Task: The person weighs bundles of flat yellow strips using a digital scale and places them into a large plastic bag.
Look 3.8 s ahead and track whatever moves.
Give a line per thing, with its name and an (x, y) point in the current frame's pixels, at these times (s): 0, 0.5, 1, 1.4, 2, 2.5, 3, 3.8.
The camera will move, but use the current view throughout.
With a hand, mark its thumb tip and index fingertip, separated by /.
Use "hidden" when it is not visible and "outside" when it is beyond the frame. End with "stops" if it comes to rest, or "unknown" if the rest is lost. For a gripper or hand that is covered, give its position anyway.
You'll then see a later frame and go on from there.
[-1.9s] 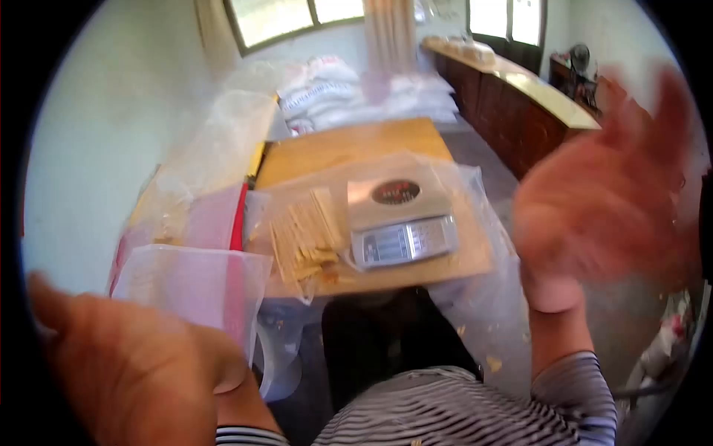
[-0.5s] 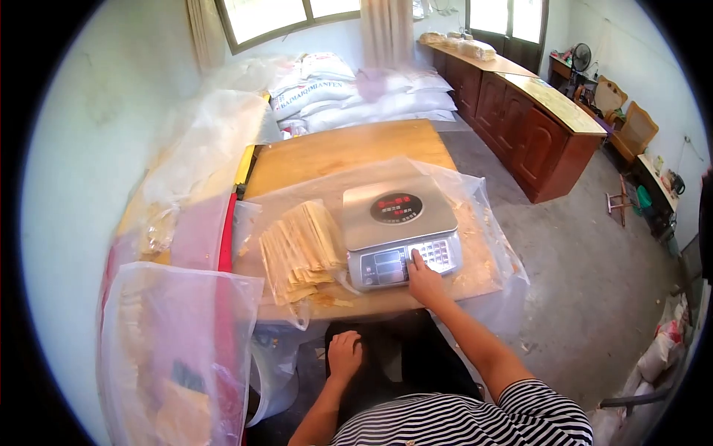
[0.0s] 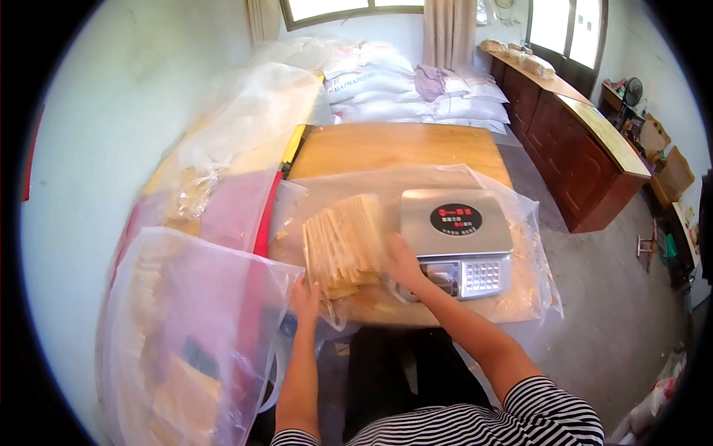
clear plastic bag of yellow strips: (344, 245) (344, 237) (410, 189) (454, 203) (444, 218) stops
translucent plastic cover sheet: (189, 334) (189, 334) (189, 334) (189, 334) (189, 334) (179, 384) (138, 397) hidden
left hand: (316, 286)/(301, 278) (335, 265)/(333, 255) (394, 233)/(388, 209) (437, 225)/(431, 220) (261, 342)/(272, 341) (223, 341)/(208, 324) (96, 388)/(93, 387) (198, 416)/(177, 405)
right hand: (382, 257)/(390, 239) (354, 240)/(356, 238) (423, 207)/(436, 196) (467, 223)/(484, 210) (412, 289)/(410, 272) (346, 338)/(341, 327) (346, 349)/(343, 343) (213, 384)/(201, 369)

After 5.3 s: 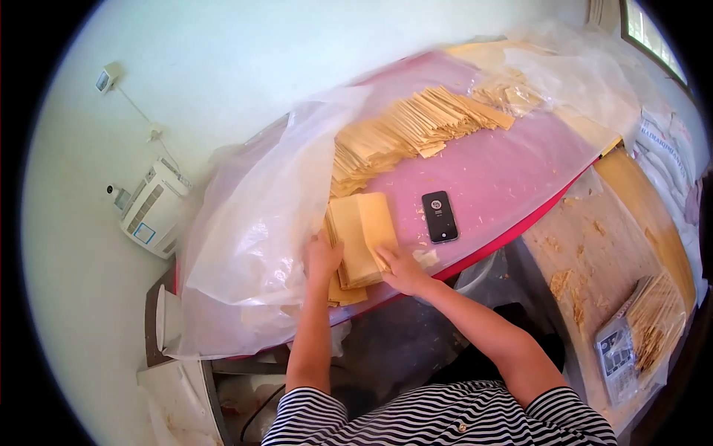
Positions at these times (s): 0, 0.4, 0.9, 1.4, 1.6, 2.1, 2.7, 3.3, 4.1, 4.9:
bundle of folded yellow sheets: (362, 236) (366, 234) (389, 220) (358, 193) (364, 216) (411, 246) (548, 321) (595, 376) (611, 445) (649, 395)
left hand: (337, 243)/(322, 232) (350, 238)/(338, 233) (379, 217)/(373, 212) (386, 243)/(353, 216) (395, 264)/(366, 235) (402, 277)/(402, 251) (527, 315)/(529, 307) (587, 375)/(594, 362) (655, 373)/(657, 374) unknown
right hand: (385, 271)/(380, 248) (377, 253)/(381, 253) (391, 212)/(392, 209) (376, 246)/(391, 197) (378, 263)/(396, 207) (431, 262)/(446, 216) (556, 326)/(569, 310) (596, 385)/(612, 372) outside/(618, 442) (642, 391)/(655, 389)

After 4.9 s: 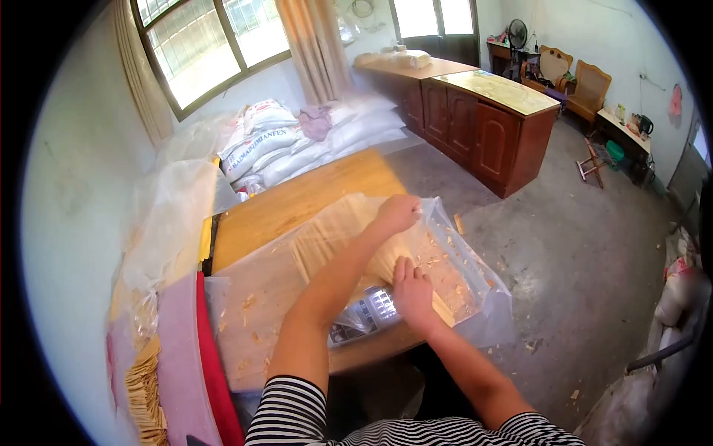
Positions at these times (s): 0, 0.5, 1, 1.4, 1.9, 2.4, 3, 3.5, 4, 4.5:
clear plastic bag of yellow strips: (343, 240) (347, 245) (355, 262) (363, 268) (349, 277) (343, 268) (341, 265) (335, 264) (342, 253) (343, 249)
bundle of folded yellow sheets: (407, 273) (381, 258) (400, 267) (412, 265) (382, 269) (364, 252) (367, 253) (354, 244) (362, 249) (366, 252)
left hand: (416, 214)/(413, 213) (429, 231)/(433, 226) (382, 197)/(375, 189) (357, 212)/(355, 215) (358, 217)/(355, 213) (412, 253)/(413, 247) (427, 264)/(427, 262) (333, 325)/(303, 303) (314, 323)/(295, 301) outside
right hand: (402, 281)/(406, 257) (384, 256)/(385, 241) (384, 243)/(384, 219) (395, 248)/(390, 234) (351, 239)/(352, 221) (363, 281)/(363, 266) (354, 273)/(361, 255) (367, 275)/(383, 251) (378, 294)/(387, 267) (414, 346)/(411, 335)

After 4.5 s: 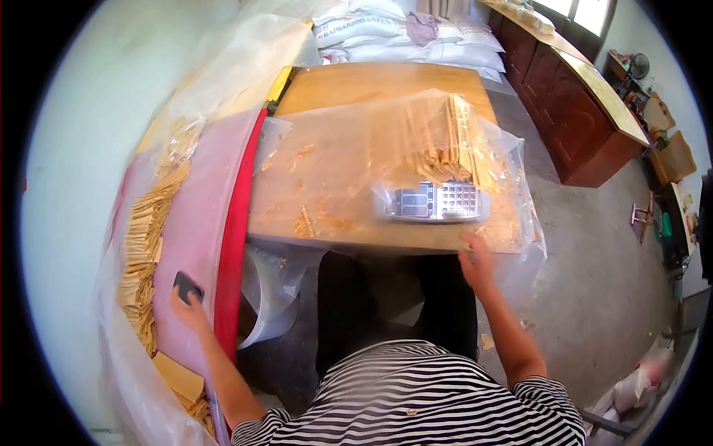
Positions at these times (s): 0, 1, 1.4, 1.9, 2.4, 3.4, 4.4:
bundle of folded yellow sheets: (178, 377) (178, 377) (181, 377) (182, 370) (149, 355) (186, 343) (304, 168)
left hand: (191, 295)/(178, 288) (164, 399)/(154, 402) (173, 384)/(156, 388) (170, 371)/(153, 370) (148, 363)/(135, 356) (180, 350)/(162, 347) (298, 185)/(277, 165)
right hand: (464, 247)/(467, 235) (430, 266)/(428, 260) (431, 268)/(430, 262) (430, 270)/(429, 264) (426, 266)/(425, 261) (400, 269)/(400, 263) (305, 185)/(318, 159)

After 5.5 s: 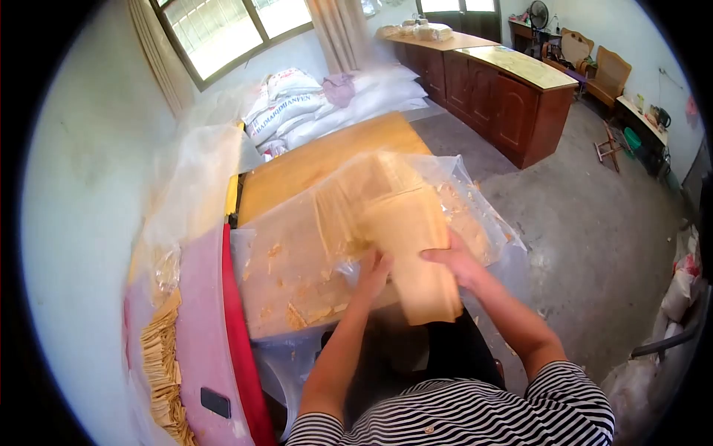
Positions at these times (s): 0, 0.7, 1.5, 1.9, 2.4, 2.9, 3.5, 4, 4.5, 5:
clear plastic bag of yellow strips: (359, 201) (360, 197) (363, 196) (367, 196) (370, 197) (370, 199) (385, 195) (380, 197) stops
bundle of folded yellow sheets: (412, 254) (457, 203) (447, 215) (442, 220) (418, 197) (409, 186) (420, 180) (411, 180) stops
left hand: (386, 252)/(385, 245) (406, 176)/(418, 167) (427, 176)/(444, 172) (437, 166)/(435, 168) (443, 184)/(447, 184) (444, 188)/(446, 186) (362, 199)/(354, 180) (314, 270)/(302, 265) (282, 304)/(274, 299) outside
right hand: (423, 257)/(421, 229) (460, 217)/(461, 188) (427, 216)/(422, 191) (411, 205)/(412, 189) (387, 187)/(392, 170) (418, 234)/(424, 207) (444, 236)/(452, 213) (458, 233)/(462, 220) (448, 246)/(450, 235) (430, 294)/(428, 289)

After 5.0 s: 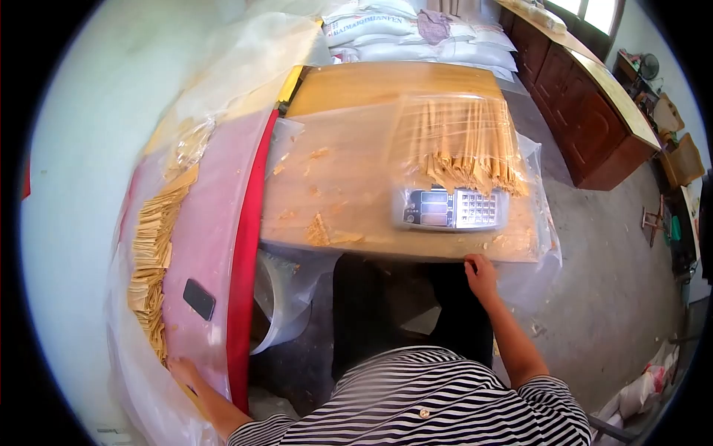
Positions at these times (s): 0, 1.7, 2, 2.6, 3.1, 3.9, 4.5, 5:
bundle of folded yellow sheets: (193, 396) (185, 401) (189, 401) (166, 388) (293, 286) (432, 198) (479, 141) (479, 141)
left hand: (177, 360)/(168, 358) (187, 401)/(165, 399) (187, 401)/(166, 404) (160, 395)/(152, 391) (285, 303)/(284, 274) (390, 233)/(398, 227) (370, 288)/(374, 288) (379, 284)/(382, 283)
right hand: (469, 263)/(469, 258) (464, 265)/(464, 259) (464, 266)/(463, 262) (463, 268)/(464, 265) (385, 285)/(385, 255) (450, 212)/(452, 191) (510, 174)/(516, 163) (509, 181)/(509, 174)

